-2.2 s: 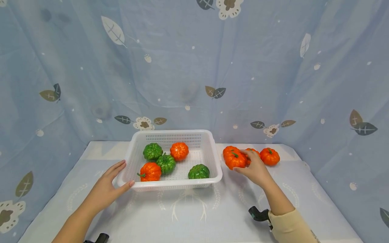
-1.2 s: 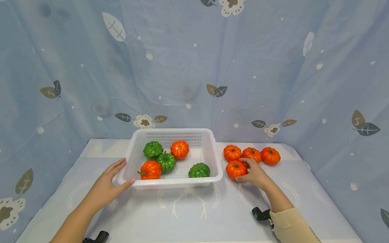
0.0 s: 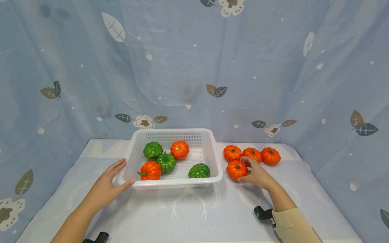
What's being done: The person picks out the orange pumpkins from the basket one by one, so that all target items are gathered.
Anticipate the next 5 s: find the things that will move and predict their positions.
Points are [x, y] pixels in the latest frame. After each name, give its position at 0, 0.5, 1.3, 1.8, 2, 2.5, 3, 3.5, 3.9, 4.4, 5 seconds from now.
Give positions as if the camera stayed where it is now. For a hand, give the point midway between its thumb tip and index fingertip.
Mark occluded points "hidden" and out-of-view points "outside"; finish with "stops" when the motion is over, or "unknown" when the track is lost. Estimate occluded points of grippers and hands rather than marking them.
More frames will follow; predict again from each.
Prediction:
orange toy pumpkin: [151, 171] [151, 171] [151, 171] [151, 171] [151, 171] [151, 171] [150, 171] [148, 172] [149, 169] [155, 156] [183, 148]
right hand: [238, 169] [235, 158] [200, 154] [173, 158] [164, 161] [151, 165] [145, 168] [144, 170] [145, 166] [153, 154] [183, 145]

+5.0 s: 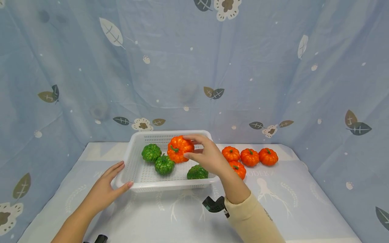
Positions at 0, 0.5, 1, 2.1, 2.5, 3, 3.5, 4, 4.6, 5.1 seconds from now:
orange toy pumpkin: [181, 149] [212, 146] [243, 150] [257, 172] stops
right hand: [181, 146] [215, 144] [246, 148] [261, 169] [260, 170] [260, 170] [261, 160] [239, 147] [198, 140] [181, 142]

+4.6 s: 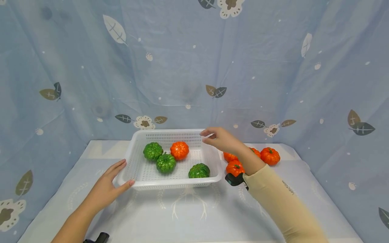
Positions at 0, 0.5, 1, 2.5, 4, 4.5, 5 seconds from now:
orange toy pumpkin: [179, 151] [179, 151] [179, 151] [187, 142] [275, 163] [284, 170] [283, 172]
right hand: [199, 139] [182, 141] [181, 144] [188, 136] [277, 161] [285, 169] [282, 171]

